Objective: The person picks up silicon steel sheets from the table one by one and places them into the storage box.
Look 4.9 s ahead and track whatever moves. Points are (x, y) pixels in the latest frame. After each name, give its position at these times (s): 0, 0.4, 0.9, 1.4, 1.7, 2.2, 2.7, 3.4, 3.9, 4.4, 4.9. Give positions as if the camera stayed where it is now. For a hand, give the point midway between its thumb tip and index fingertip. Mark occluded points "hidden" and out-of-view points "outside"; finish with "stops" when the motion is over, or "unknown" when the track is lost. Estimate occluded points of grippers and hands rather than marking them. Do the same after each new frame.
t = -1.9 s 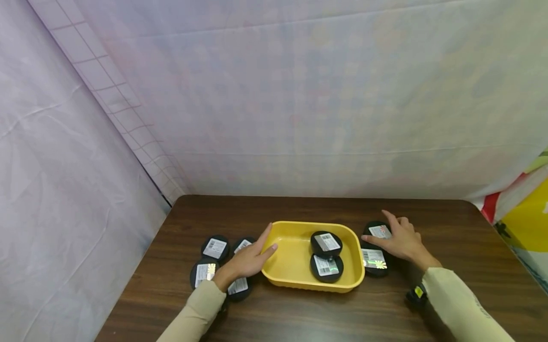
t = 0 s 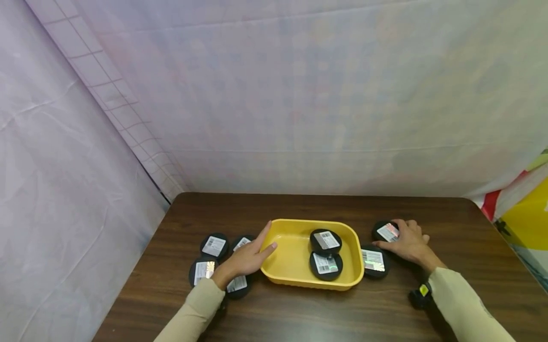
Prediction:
black round disc with label: (387, 233) (389, 229) (391, 229) (392, 230) (392, 230) (392, 229) (393, 226) (389, 223) (383, 222) (378, 220) (374, 221)
right hand: (387, 230) (390, 226) (390, 226) (391, 225) (392, 225) (392, 222) (392, 220) (387, 217) (381, 216) (377, 215) (372, 215)

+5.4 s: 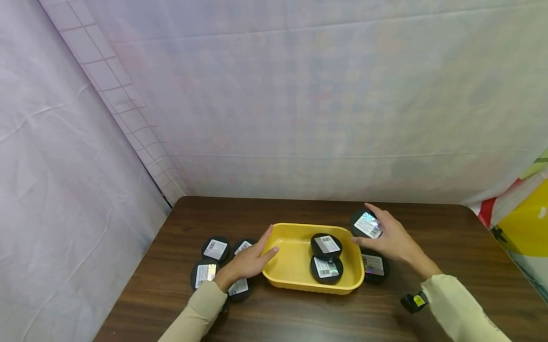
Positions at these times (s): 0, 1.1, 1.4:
black round disc with label: (366, 225) (353, 231) (345, 237)
right hand: (366, 220) (351, 226) (344, 231)

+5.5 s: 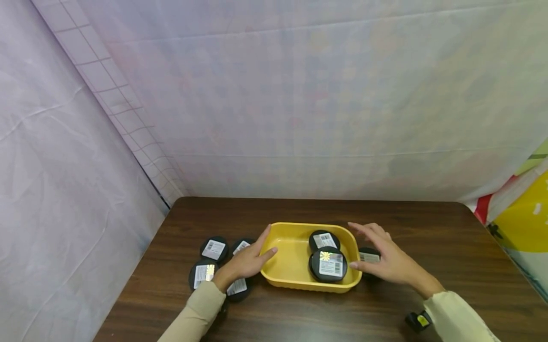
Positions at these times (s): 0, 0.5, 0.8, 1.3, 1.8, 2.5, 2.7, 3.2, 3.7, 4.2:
right hand: (356, 241) (370, 247) (375, 248) (377, 250) (377, 254) (373, 258) (372, 259) (369, 259) (369, 262) (373, 257)

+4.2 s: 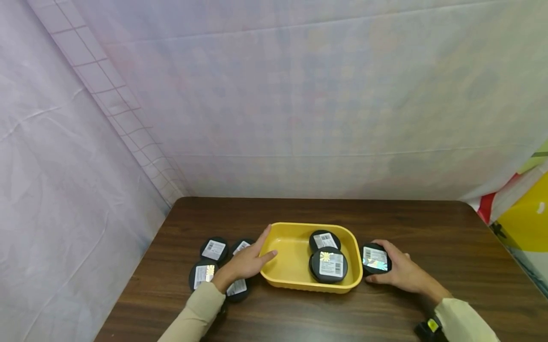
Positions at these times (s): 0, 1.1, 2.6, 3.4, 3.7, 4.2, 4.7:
black round disc with label: (375, 258) (376, 254) (375, 244) (374, 240) (374, 239) (371, 238) (369, 237)
right hand: (374, 257) (374, 249) (374, 238) (372, 234) (371, 233) unknown

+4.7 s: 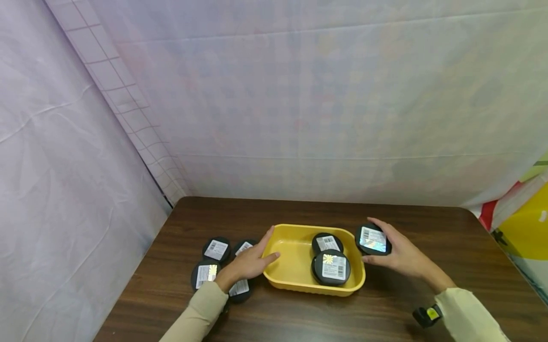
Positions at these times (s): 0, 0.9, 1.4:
black round disc with label: (372, 240) (362, 239) (354, 238)
right hand: (371, 235) (359, 234) (352, 234)

